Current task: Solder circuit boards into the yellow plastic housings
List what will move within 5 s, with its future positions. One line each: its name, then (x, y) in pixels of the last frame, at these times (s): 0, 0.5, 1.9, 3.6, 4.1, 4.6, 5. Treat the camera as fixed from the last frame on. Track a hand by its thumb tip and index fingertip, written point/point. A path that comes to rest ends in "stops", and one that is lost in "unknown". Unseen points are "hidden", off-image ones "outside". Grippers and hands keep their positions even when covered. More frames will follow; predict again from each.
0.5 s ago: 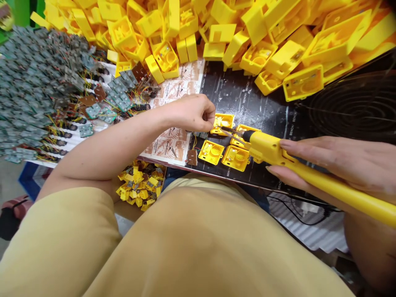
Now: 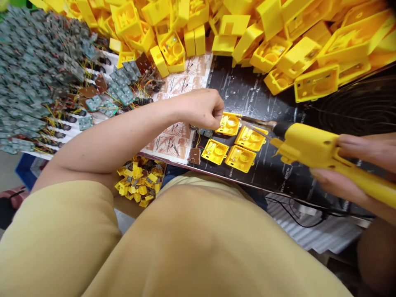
yellow soldering gun: hidden (304, 140) (285, 149) hidden hidden (274, 169) (305, 170)
green circuit board with wires: (206, 132) (204, 133) (182, 131) stops
left hand: (210, 125)/(211, 126) (210, 125)/(211, 127) (134, 94)/(133, 98) (203, 121)/(206, 126) (209, 127)/(214, 127) (209, 127)/(211, 129) (210, 126)/(211, 130)

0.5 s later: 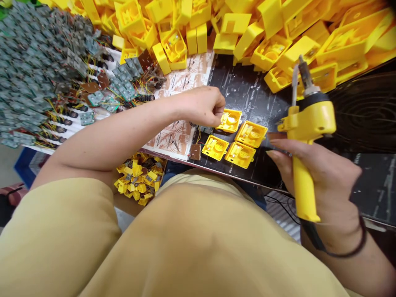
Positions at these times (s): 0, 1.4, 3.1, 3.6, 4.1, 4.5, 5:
yellow soldering gun: (304, 136) (286, 144) hidden hidden (275, 164) (305, 166) (303, 164)
green circuit board with wires: (206, 130) (184, 127) stops
left hand: (212, 122)/(213, 124) (137, 89)/(136, 92) (205, 117)/(208, 122) (211, 123)/(215, 124) (211, 123)/(213, 126) (212, 123)/(213, 126) (214, 125)/(213, 128)
right hand: (254, 159)/(264, 144) (243, 155)/(251, 142) unknown

